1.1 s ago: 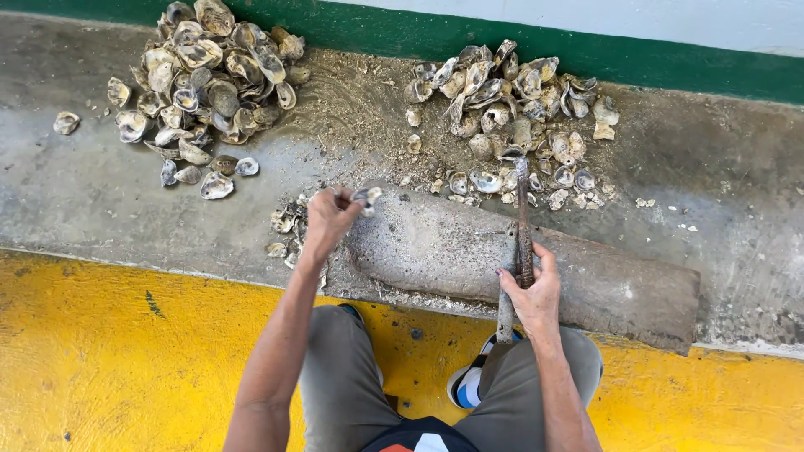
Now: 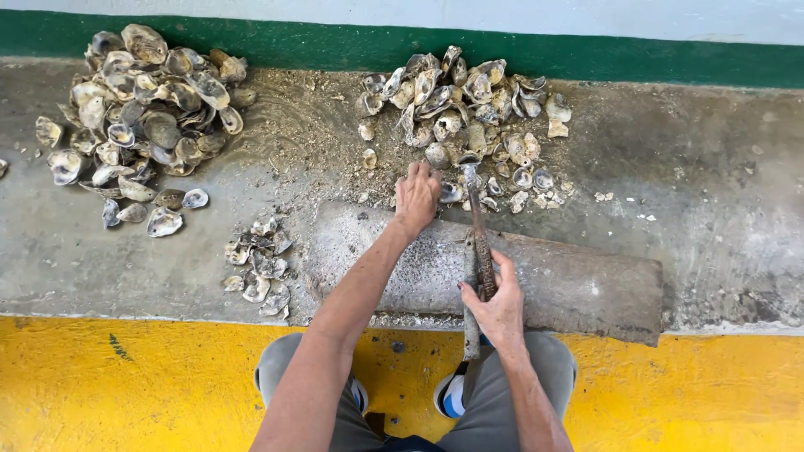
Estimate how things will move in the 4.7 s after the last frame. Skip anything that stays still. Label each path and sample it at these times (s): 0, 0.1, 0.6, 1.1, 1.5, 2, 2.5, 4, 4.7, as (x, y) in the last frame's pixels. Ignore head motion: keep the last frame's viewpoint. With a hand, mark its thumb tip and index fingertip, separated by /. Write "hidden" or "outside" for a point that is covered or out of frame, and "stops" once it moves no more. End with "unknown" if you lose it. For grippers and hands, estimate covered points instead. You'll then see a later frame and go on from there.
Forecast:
hammer with rusty metal handle: (479, 229) (478, 229) (475, 229) (445, 240) (415, 255) (393, 251) (434, 270) (480, 250) (459, 256)
gray metal chisel bar: (471, 299) (472, 299) (470, 308) (456, 308) (442, 303) (409, 294) (407, 275) (412, 264) (412, 273)
bluish-white oyster shell: (448, 192) (450, 194) (431, 247) (428, 252) (443, 250) stops
left hand: (426, 189)/(433, 180) (426, 184)/(431, 181) (411, 242)/(409, 238) (410, 246)/(410, 241) (409, 255)/(407, 251) (406, 306)/(407, 283) (395, 288)/(401, 270) (398, 279)/(408, 278) (399, 276)/(405, 275)
right hand: (464, 286)/(491, 253) (465, 285)/(491, 252) (462, 290)/(487, 253) (444, 299)/(465, 260) (433, 306)/(446, 268) (409, 299)/(416, 265) (463, 315)/(464, 279) (493, 316)/(503, 288) (482, 322)/(481, 288)

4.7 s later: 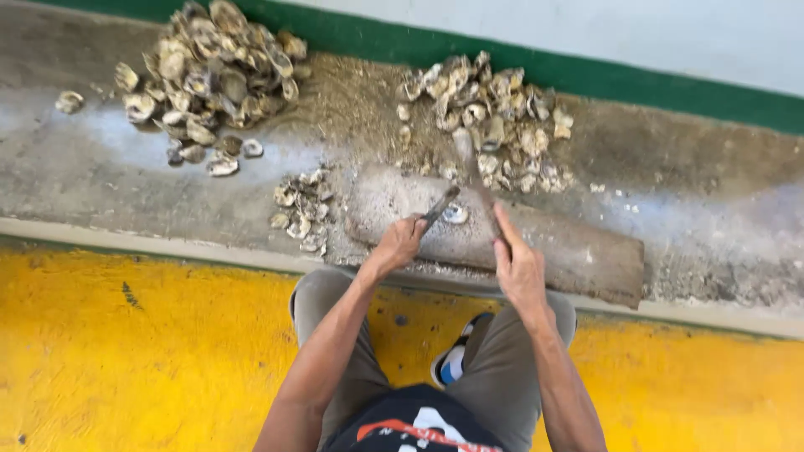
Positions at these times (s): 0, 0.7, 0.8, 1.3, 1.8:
hammer with rusty metal handle: (481, 188) (468, 204) (473, 210) (459, 192) (455, 191)
gray metal chisel bar: (432, 216) (434, 211) (435, 216) (452, 236) (450, 233)
left hand: (423, 214)/(424, 221) (424, 214)/(423, 219) (423, 216)/(424, 217) (445, 249)/(445, 236) (449, 251)/(443, 229)
right hand: (494, 248)/(497, 214) (478, 250)/(481, 219) (481, 240)/(489, 220) (451, 237)/(471, 218) (450, 234)/(468, 214)

